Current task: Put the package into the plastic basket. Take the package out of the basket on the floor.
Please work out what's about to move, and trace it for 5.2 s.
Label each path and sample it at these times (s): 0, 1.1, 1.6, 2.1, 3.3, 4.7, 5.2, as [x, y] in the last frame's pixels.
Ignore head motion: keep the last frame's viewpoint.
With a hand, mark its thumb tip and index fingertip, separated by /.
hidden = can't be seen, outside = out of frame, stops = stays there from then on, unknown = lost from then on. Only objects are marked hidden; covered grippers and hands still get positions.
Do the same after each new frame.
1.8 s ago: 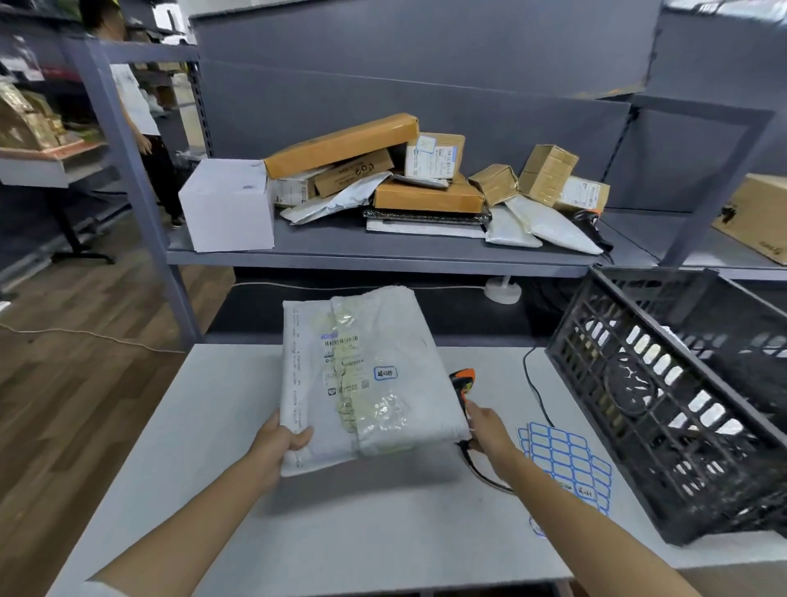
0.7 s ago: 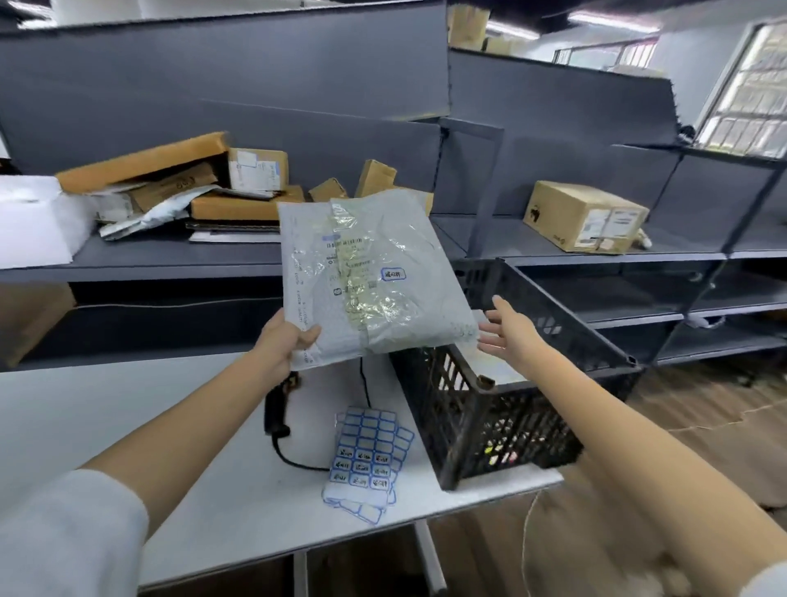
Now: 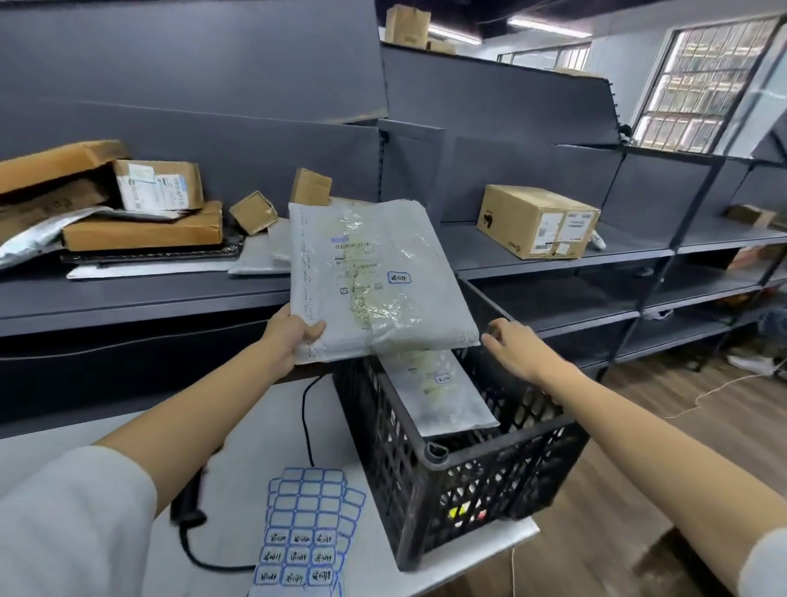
grey taped mailer with blue sticker: [376, 281] [488, 307] [455, 350] [444, 366] [471, 387] hidden hidden
left hand: [323, 330]/[315, 304] [342, 327]/[331, 319] [326, 372]/[313, 353] [329, 375]/[320, 355] [259, 489]/[238, 476] unknown
right hand: [483, 336]/[492, 325] [504, 285]/[502, 298] [469, 329]/[469, 336] [471, 349]/[481, 353] [318, 325]/[307, 328] unknown

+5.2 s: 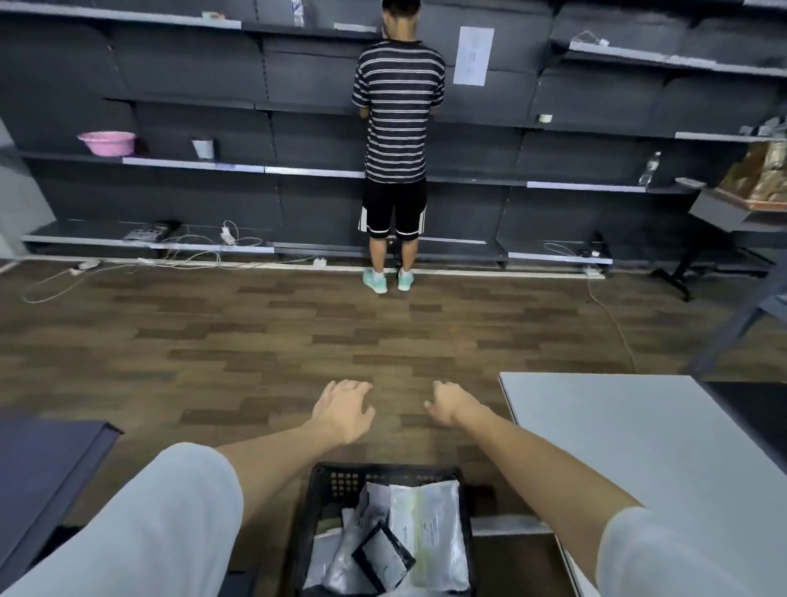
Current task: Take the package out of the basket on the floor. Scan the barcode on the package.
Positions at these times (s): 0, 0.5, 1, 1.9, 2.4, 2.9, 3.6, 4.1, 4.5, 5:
small black bubble mailer: [384, 558] [384, 558] [384, 558] [381, 556] [392, 499] [423, 454] [577, 449] [721, 546] outside outside
left hand: [370, 403]/[370, 382] [374, 421]/[374, 407] [350, 467]/[354, 455] [359, 529]/[362, 515] [375, 486]/[370, 461] [393, 440]/[398, 433] [539, 422]/[547, 423] [675, 505]/[679, 510] [696, 573]/[693, 576] [683, 579]/[685, 580]
right hand: [427, 400]/[439, 392] [433, 426]/[443, 420] [406, 490]/[415, 484] [398, 560]/[403, 554] [396, 499]/[396, 494] [452, 391]/[452, 403] [674, 468]/[701, 460] outside outside outside

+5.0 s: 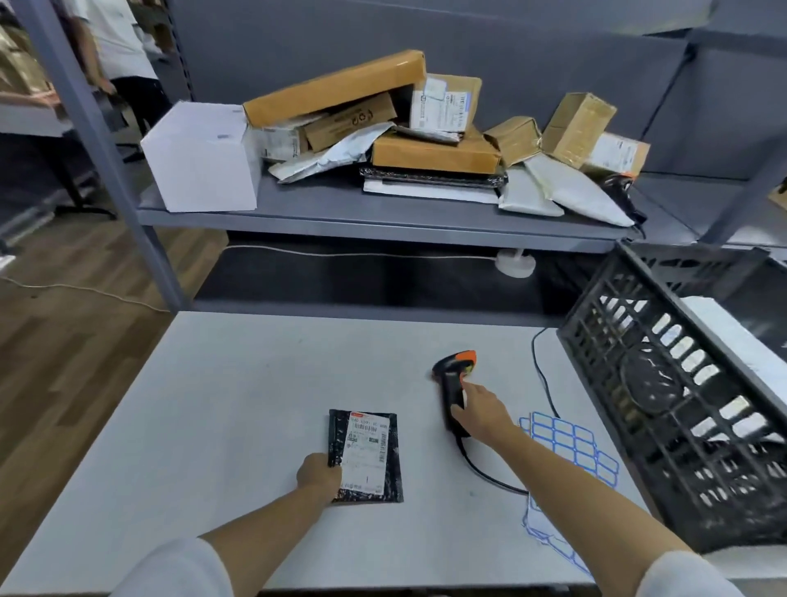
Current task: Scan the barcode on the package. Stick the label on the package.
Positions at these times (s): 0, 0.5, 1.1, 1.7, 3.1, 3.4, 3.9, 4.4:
small black bubble mailer: [365, 455] [366, 450] [377, 412] [382, 405] [362, 449] stops
black and orange barcode scanner: [453, 386] [454, 382] [439, 382] [431, 403] [431, 378] stops
sheet of handwritten blue labels: [559, 465] [559, 465] [559, 465] [559, 465] [559, 465] [559, 465] [559, 465] [581, 427]
small blue-bordered sticker: hidden hidden hidden hidden hidden hidden [579, 532] [592, 474]
left hand: [334, 469]/[336, 477] [336, 466]/[335, 460] [349, 431]/[346, 422] [353, 425]/[350, 414] [330, 452]/[328, 449] [329, 446]/[326, 440] [334, 449]/[329, 434] [337, 453]/[333, 438]
right hand: [454, 405]/[463, 385] [444, 414]/[467, 378] [422, 393]/[429, 395] [417, 412]/[422, 417] [414, 410]/[441, 393] [514, 409]/[527, 405] [560, 479]/[604, 481] [588, 426]/[592, 431]

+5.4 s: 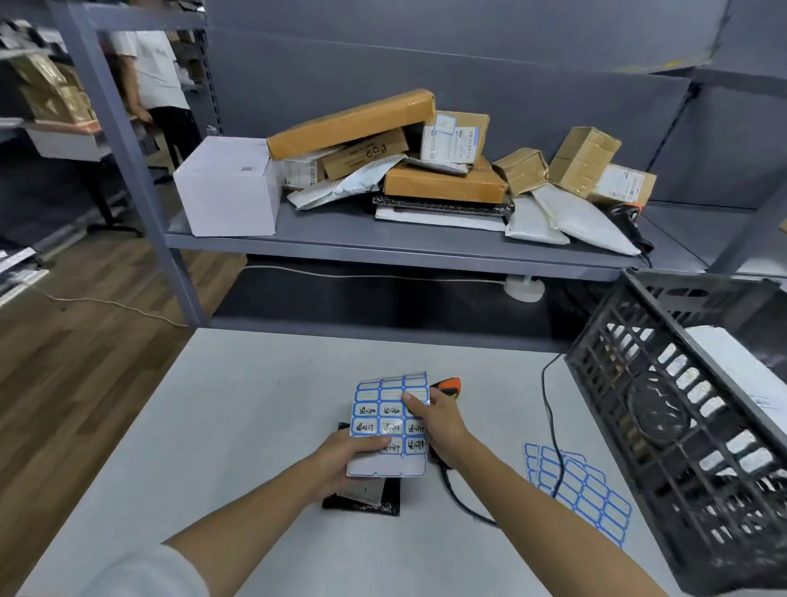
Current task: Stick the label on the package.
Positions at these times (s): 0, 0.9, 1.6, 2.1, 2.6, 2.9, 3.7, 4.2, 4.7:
sheet of handwritten blue labels: [390, 425] [347, 420] [344, 420] [312, 418] [304, 414] [300, 412] [308, 417] [321, 427] [369, 434]
small blue-bordered sticker: [416, 444] [379, 425] [397, 415] [394, 449] [372, 463] [364, 473] [380, 485] stops
left hand: [392, 443]/[395, 433] [373, 425]/[372, 412] [355, 439]/[345, 414] [322, 436]/[317, 417] [313, 431]/[309, 413] [311, 430]/[303, 408] [319, 434]/[312, 413] [329, 443]/[325, 423] [368, 457]/[371, 429]
right hand: [402, 400]/[401, 396] [377, 423]/[379, 414] [400, 404]/[400, 411] [388, 467]/[397, 443] [373, 462]/[374, 461] [369, 477]/[372, 471] [380, 476]/[379, 475] [385, 429]/[384, 436] [378, 428]/[392, 417]

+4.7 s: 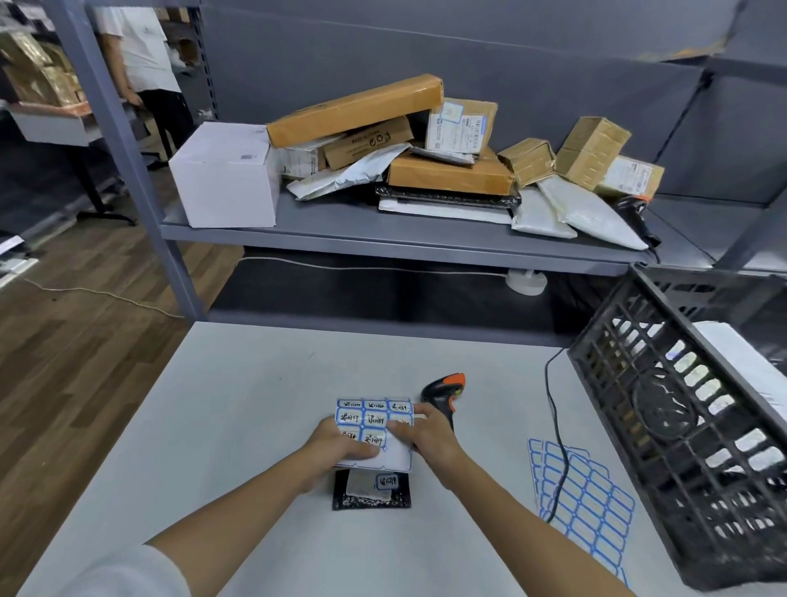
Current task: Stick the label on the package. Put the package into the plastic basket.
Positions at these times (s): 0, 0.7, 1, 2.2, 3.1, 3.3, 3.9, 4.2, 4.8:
small black bubble mailer: [373, 485] [372, 464] [371, 463] [444, 386] outside outside [696, 340] [690, 341] [735, 368]
sheet of handwritten blue labels: [375, 432] [564, 494] [564, 489] stops
small blue-bordered sticker: [387, 481] [388, 482] [386, 481] [468, 415] outside outside [713, 352] [712, 350] [764, 376]
left hand: [376, 456]/[377, 427] [341, 461]/[340, 448] [367, 486]/[337, 470] [422, 427]/[416, 411] [627, 411]/[622, 412] [652, 398]/[642, 397] [610, 358]/[592, 346] [592, 356]/[576, 341] [602, 392]/[582, 371]
right hand: [384, 426]/[398, 414] [577, 516]/[600, 518] [581, 522]/[618, 519] [483, 406]/[470, 408] outside outside [732, 345]/[718, 360] [699, 356]/[711, 344] [724, 309]/[718, 296]

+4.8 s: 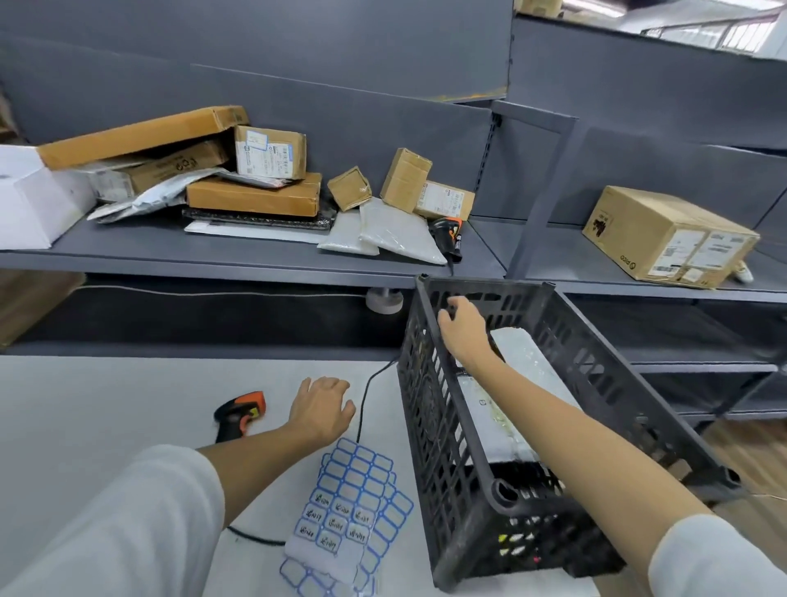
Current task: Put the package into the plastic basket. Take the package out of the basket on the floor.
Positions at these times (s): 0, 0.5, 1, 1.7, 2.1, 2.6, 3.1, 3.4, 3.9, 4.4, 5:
small blue-bordered sticker: [483, 369] [486, 394] hidden hidden hidden hidden hidden hidden hidden hidden hidden
left hand: [350, 396]/[346, 378] [242, 521]/[239, 496] outside/[64, 594] outside outside outside outside outside outside outside outside
right hand: [445, 310]/[452, 300] [299, 401]/[301, 378] [148, 552]/[160, 517] outside outside outside outside outside outside outside outside

